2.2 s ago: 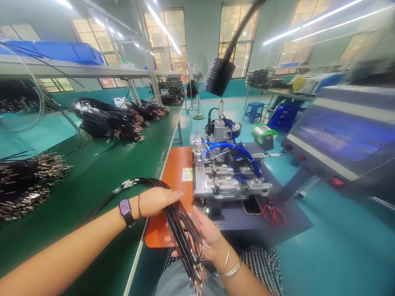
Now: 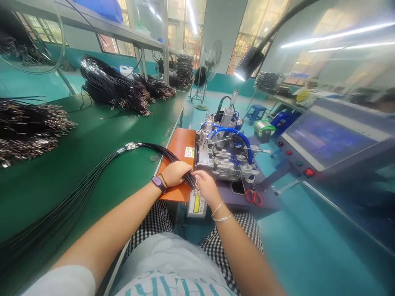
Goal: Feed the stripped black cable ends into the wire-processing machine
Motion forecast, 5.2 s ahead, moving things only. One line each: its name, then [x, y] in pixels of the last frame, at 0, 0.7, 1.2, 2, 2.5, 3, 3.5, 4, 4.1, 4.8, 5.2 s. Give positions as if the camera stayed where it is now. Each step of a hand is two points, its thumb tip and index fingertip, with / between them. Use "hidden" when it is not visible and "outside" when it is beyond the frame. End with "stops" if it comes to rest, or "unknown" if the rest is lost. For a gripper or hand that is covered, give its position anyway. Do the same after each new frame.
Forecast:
bundle of black cables with stripped ends: [151, 146] [155, 146] [158, 146] [163, 142] [166, 142] stops
left hand: [190, 175]/[190, 171] [188, 175]/[187, 173] [185, 173]/[188, 172] [191, 179]/[193, 180] [197, 181]/[203, 176] [197, 182]/[199, 180] [198, 184]/[201, 180] [197, 178]/[204, 177] stops
right hand: [196, 175]/[192, 174] [197, 182]/[191, 179] [201, 181]/[195, 178] [201, 181]/[202, 183] [207, 180]/[208, 181] [204, 184]/[201, 182] [206, 178]/[202, 178] [209, 180]/[207, 183] [209, 180]/[207, 183] [207, 181]/[207, 182] [209, 177]/[207, 179]

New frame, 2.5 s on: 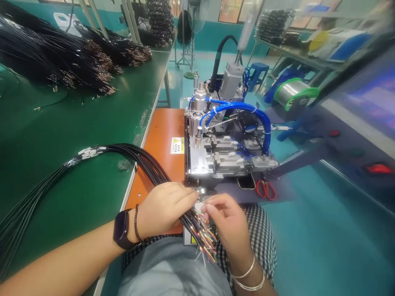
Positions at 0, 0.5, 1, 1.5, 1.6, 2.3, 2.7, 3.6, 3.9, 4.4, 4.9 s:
bundle of black cables with stripped ends: [122, 150] [129, 149] [131, 149] [133, 147] [133, 147] [132, 146] [133, 147] [129, 147] [126, 147] [118, 154] [118, 154]
left hand: [190, 208]/[199, 196] [190, 208]/[193, 202] [191, 209]/[196, 198] [190, 195]/[201, 191] [190, 195]/[201, 192] [186, 195]/[199, 192] [186, 194]/[202, 190] [183, 192]/[186, 191] [181, 197]/[184, 195] [179, 201]/[181, 199] [177, 199]/[179, 201]
right hand: [206, 204]/[208, 205] [201, 207]/[197, 205] [204, 198]/[197, 198] [208, 193]/[206, 197] [208, 192]/[206, 197] [206, 192]/[206, 193] [208, 187]/[206, 189] [206, 188]/[205, 190] [206, 189]/[206, 192] [217, 195]/[216, 188] [216, 237]/[210, 236]

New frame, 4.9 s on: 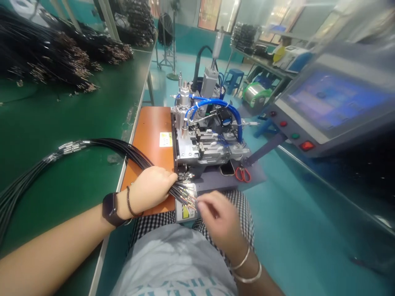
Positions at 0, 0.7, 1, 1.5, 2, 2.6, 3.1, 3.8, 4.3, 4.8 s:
bundle of black cables with stripped ends: [111, 144] [113, 134] [112, 133] [120, 133] [125, 135] [122, 137] [126, 137] [129, 136] [127, 137] [126, 137]
left hand: [169, 182]/[170, 184] [166, 187]/[174, 184] [165, 183]/[176, 176] [176, 178]/[182, 176] [180, 177]/[184, 174] [181, 178]/[182, 178] [181, 179]/[182, 181] [176, 176]/[187, 171] [177, 177]/[187, 175] [177, 178]/[189, 175]
right hand: [202, 202]/[197, 202] [196, 190]/[191, 192] [197, 186]/[193, 187] [193, 178]/[189, 177] [195, 174]/[195, 172] [191, 175]/[189, 178] [193, 173]/[187, 174] [194, 175]/[194, 179] [195, 178]/[194, 181] [195, 174]/[193, 176]

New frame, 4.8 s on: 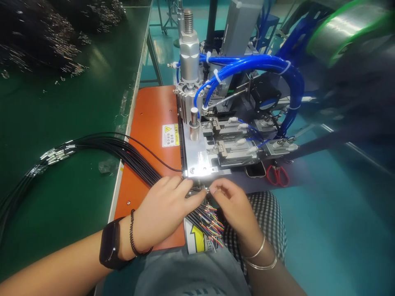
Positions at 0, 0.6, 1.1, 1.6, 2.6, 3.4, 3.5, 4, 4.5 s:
bundle of black cables with stripped ends: [105, 144] [103, 145] [98, 146] [92, 148] [93, 149] [97, 148] stops
left hand: [187, 198]/[204, 192] [188, 200]/[196, 194] [182, 206]/[189, 199] [178, 216]/[186, 206] [177, 202]/[187, 195] [187, 212]/[199, 192] [182, 209]/[195, 194] [177, 206]/[186, 198] [179, 208]/[190, 198]
right hand: [212, 189]/[210, 192] [210, 191]/[204, 187] [209, 187]/[211, 190] [214, 195]/[208, 192] [211, 216]/[199, 210] [207, 199]/[201, 196] [211, 197]/[206, 192] [204, 221]/[194, 219] [200, 221]/[192, 218]

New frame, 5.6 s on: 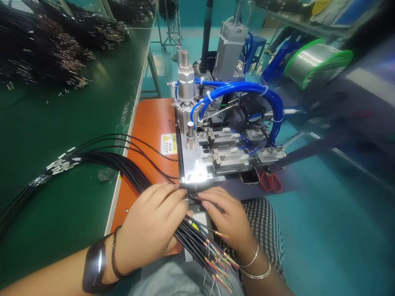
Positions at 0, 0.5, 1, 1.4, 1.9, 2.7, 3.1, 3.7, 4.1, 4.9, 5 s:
left hand: [178, 216]/[186, 204] [183, 222]/[196, 200] [182, 209]/[186, 208] [179, 207]/[183, 212] [183, 211]/[185, 212] [185, 206]/[200, 199] [184, 205]/[201, 200] [189, 208]/[200, 200] [184, 211]/[190, 208] [176, 210]/[186, 198] [179, 212]/[188, 200]
right hand: [205, 201]/[197, 198] [203, 209]/[197, 206] [210, 212]/[208, 202] [205, 206]/[201, 203] [200, 205]/[195, 207] [206, 199]/[207, 206] [208, 198]/[210, 202] [206, 194]/[203, 193] [208, 193]/[207, 198] [200, 217]/[191, 214] [198, 212]/[190, 209]

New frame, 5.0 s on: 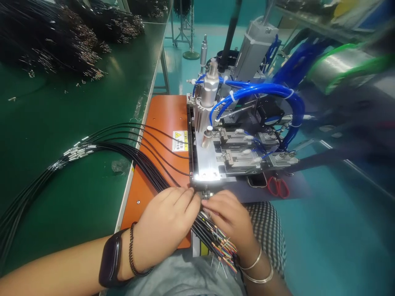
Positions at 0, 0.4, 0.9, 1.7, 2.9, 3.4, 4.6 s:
bundle of black cables with stripped ends: [119, 148] [121, 150] [118, 151] [121, 149] [127, 149] [124, 150] [131, 150]
left hand: [190, 207]/[199, 197] [196, 212]/[208, 197] [194, 207]/[198, 204] [196, 205]/[209, 193] [193, 204]/[212, 196] [198, 207]/[213, 196] [191, 205]/[211, 196]
right hand: [208, 210]/[201, 206] [210, 205]/[206, 206] [216, 206]/[213, 205] [218, 197]/[215, 200] [217, 194]/[216, 197] [220, 194]/[217, 194] [218, 196]/[217, 199]

